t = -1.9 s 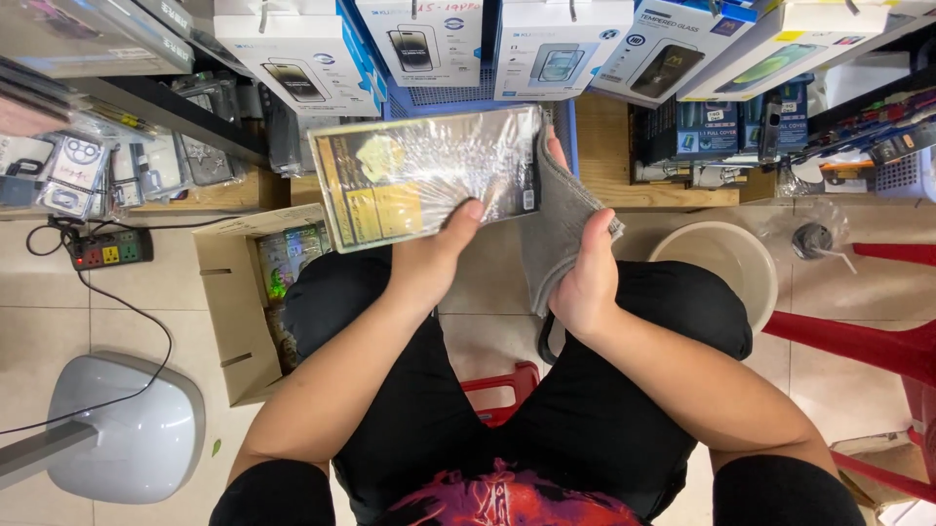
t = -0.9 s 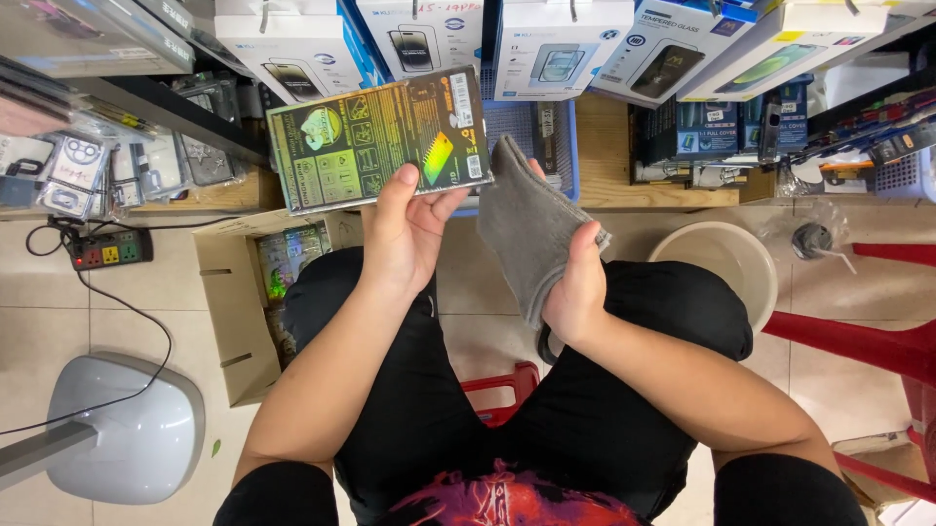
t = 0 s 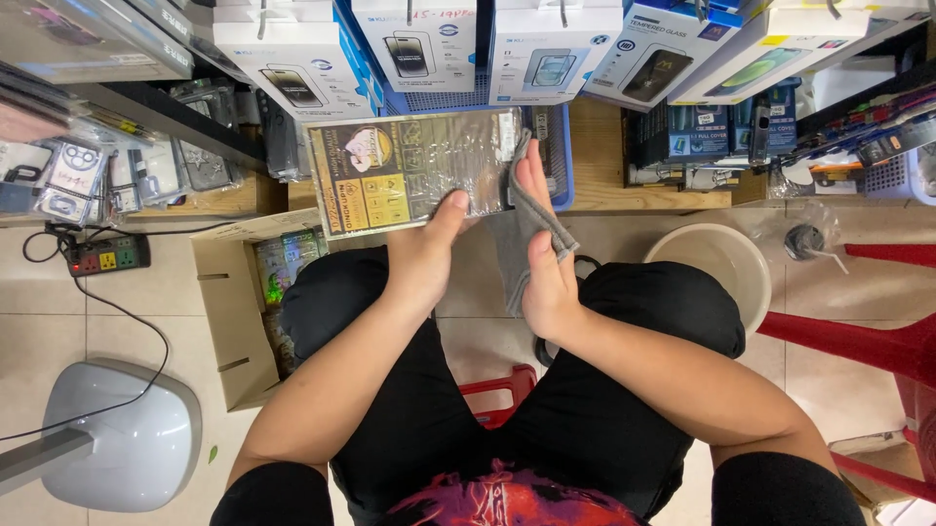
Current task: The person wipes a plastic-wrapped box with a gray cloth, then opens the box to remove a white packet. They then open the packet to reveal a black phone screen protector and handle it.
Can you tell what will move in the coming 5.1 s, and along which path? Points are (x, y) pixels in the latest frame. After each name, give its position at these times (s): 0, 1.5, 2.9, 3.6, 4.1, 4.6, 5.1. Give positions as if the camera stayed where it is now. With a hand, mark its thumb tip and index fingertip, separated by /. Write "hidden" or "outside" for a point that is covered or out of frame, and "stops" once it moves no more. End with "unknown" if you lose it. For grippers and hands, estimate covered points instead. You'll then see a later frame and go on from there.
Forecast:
plastic-wrapped holographic box: (417, 171) (360, 158) (355, 134) (431, 163) (444, 171) (429, 139) (410, 170)
gray cloth: (524, 226) (485, 257) (506, 226) (553, 24) stops
left hand: (459, 200)/(424, 173) (307, 130)/(359, 101) (334, 132)/(319, 113) (417, 166)/(396, 129) (426, 172)/(407, 130) (409, 154)/(388, 128) (406, 157)/(440, 150)
right hand: (546, 232)/(522, 159) (510, 233)/(463, 214) (524, 175)/(520, 185) outside (677, 36)/(659, 50) (487, 217)/(489, 192) (477, 217)/(491, 203)

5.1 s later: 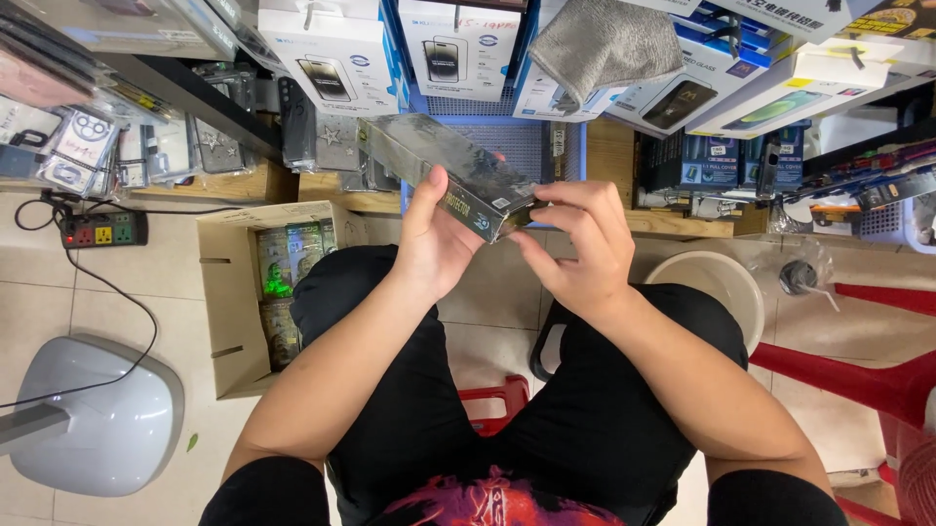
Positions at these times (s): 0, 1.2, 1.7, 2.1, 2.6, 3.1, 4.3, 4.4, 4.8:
plastic-wrapped holographic box: (450, 172) (465, 186) (450, 176) (430, 171) (416, 175) (411, 174) (320, 100) (334, 99) (481, 186)
stack of white packets: hidden hidden hidden hidden hidden hidden (543, 171) (568, 157) (620, 120)
left hand: (446, 160)/(477, 156) (423, 179)/(466, 166) (426, 184)/(460, 170) (404, 183)/(445, 156) (421, 204)/(437, 135) (439, 218)/(414, 139) (328, 138)/(333, 67) (322, 124)/(336, 72) (465, 175)/(480, 150)
right hand: (513, 224)/(530, 212) (507, 278)/(534, 284) (508, 279)/(500, 253) (489, 311)/(483, 267) (538, 274)/(526, 233) (538, 235)/(545, 197) (607, 178)/(610, 141) (633, 172)/(637, 131) (685, 154)/(697, 119)

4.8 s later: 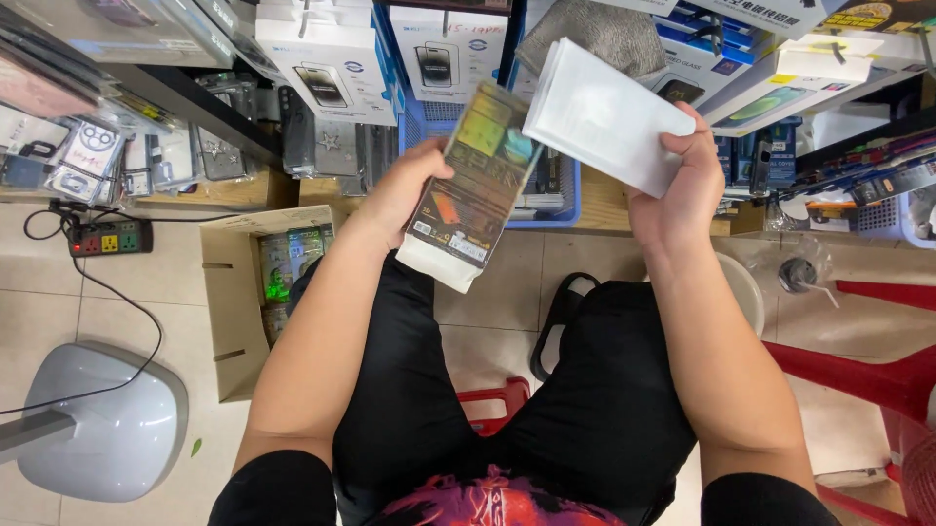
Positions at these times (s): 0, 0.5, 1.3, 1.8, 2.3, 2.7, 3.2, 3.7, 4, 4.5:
plastic-wrapped holographic box: (471, 183) (467, 153) (453, 145) (440, 141) stops
stack of white packets: (607, 117) (604, 135) (589, 141) (568, 127) (503, 135) (521, 130) (522, 154) (518, 179) (488, 167) (440, 133)
left hand: (456, 173)/(471, 149) (449, 152)/(439, 138) (439, 158)/(417, 136) (500, 193)/(500, 194) (517, 127)/(530, 104) (529, 124)/(551, 107) (534, 153)/(551, 141) (528, 173)/(547, 158) (492, 148)/(505, 153) (435, 103)/(480, 95)
right hand: (670, 148)/(682, 115) (665, 157)/(679, 126) (653, 154)/(662, 121) (605, 173)/(626, 161) (529, 191)/(547, 182) outside (307, 380)/(273, 316) (274, 510)/(229, 463) (480, 198)/(469, 190) (555, 132)/(538, 111)

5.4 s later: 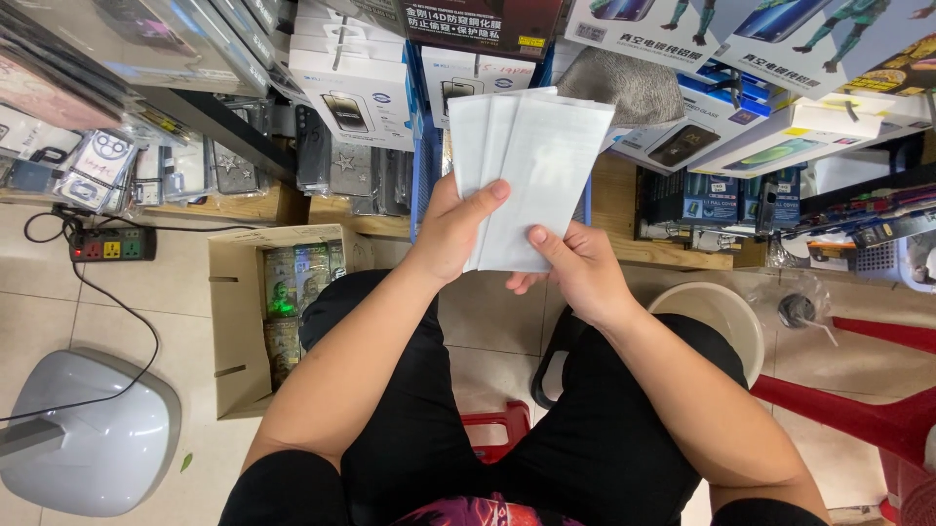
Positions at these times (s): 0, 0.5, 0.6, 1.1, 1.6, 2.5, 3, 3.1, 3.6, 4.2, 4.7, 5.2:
stack of white packets: (524, 180) (520, 174) (520, 177) hidden (564, 186) (507, 175) (503, 159) (499, 150) (501, 161) (538, 162) stops
single white packet sleeve: hidden hidden hidden hidden hidden hidden hidden hidden hidden (515, 236) (520, 225) (511, 209)
left hand: (508, 186)/(519, 167) (490, 175)/(504, 147) (490, 175)/(498, 142) (509, 223)/(557, 177) (519, 181)/(518, 154) (510, 239)/(503, 225) (545, 333)/(548, 309) (547, 334)/(552, 306) (541, 327)/(547, 297) (492, 169)/(473, 150) (522, 168)/(573, 130) (475, 138)/(558, 148)
right hand: (534, 230)/(518, 247) (540, 221)/(523, 238) (540, 220)/(523, 237) (517, 249)/(516, 259) (558, 203)/(550, 205) (539, 182)/(537, 179) (519, 183)/(538, 167) (494, 185)/(535, 165) (516, 181)/(535, 167) (525, 224)/(528, 223) (528, 228)/(521, 227) (495, 252)/(492, 263)

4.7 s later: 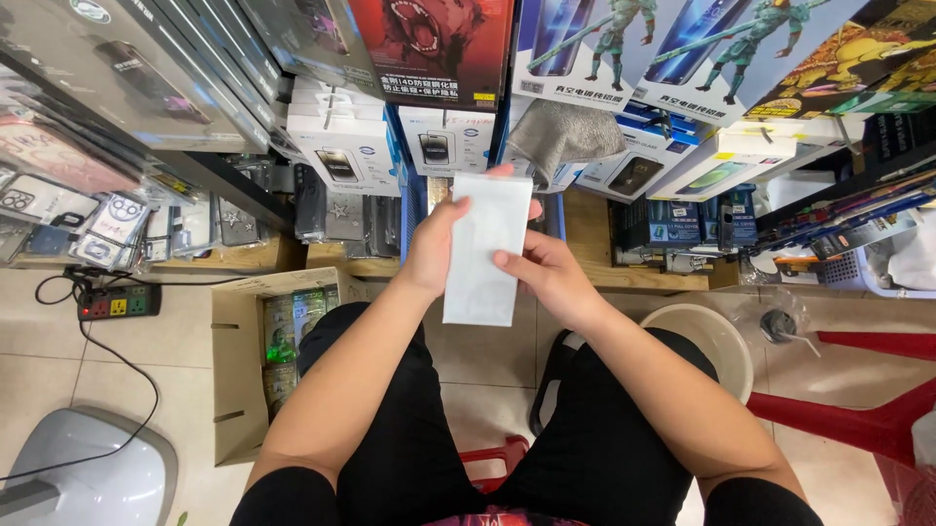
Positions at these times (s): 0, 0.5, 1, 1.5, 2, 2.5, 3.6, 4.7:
single white packet sleeve: (487, 250) (479, 237) (474, 249) (517, 311) (528, 348) (505, 344) (481, 350) (459, 347)
black phone screen protector: hidden (475, 166) (468, 159) (538, 229) (586, 235) (553, 258) (485, 272) (475, 263)
left hand: (480, 199)/(522, 169) (443, 179)/(513, 184) (450, 197)/(508, 201) (517, 260)/(565, 261) (533, 301)/(598, 319) (512, 247)/(573, 277) (455, 204)/(513, 210) (435, 204)/(495, 192)
right hand: (497, 254)/(491, 254) (468, 275)/(467, 286) (510, 268)/(501, 266) (585, 236)/(509, 203) (652, 172)/(587, 166) (620, 177)/(564, 182) (516, 264)/(499, 203) (476, 347)/(444, 301)

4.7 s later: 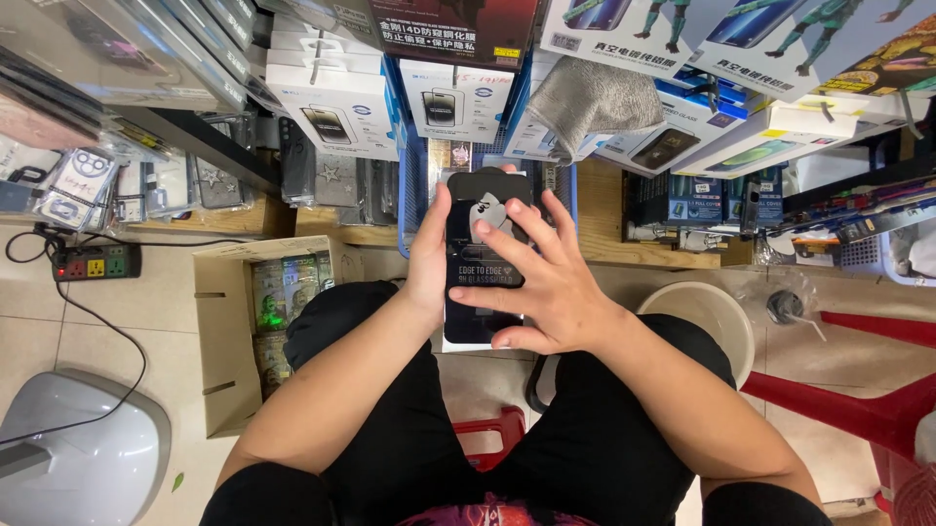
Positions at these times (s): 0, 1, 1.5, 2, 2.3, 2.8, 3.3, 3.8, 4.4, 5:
single white packet sleeve: (465, 346) (462, 344) (462, 348) (465, 368) (475, 349) (463, 350) (459, 363) (476, 357) (498, 348) (535, 328)
black phone screen protector: (487, 256) (480, 252) (485, 257) (519, 298) (487, 260) (490, 261) (510, 289) (512, 289) (506, 266) (500, 267)
left hand: (440, 181)/(511, 168) (430, 175)/(496, 164) (433, 185)/(513, 173) (495, 227)/(558, 237) (442, 176)/(509, 158) (460, 183)/(524, 188) (486, 228)/(529, 221) (498, 231)/(538, 206) (466, 220)/(535, 211) (472, 194)/(512, 202)
right hand: (488, 357)/(451, 300) (487, 352)/(457, 277) (481, 362)/(441, 303) (557, 273)/(532, 188) (508, 336)/(476, 251) (481, 356)/(442, 296) (526, 302)/(496, 225) (532, 288)/(519, 206) (552, 257)/(553, 176) (556, 295)/(536, 199)

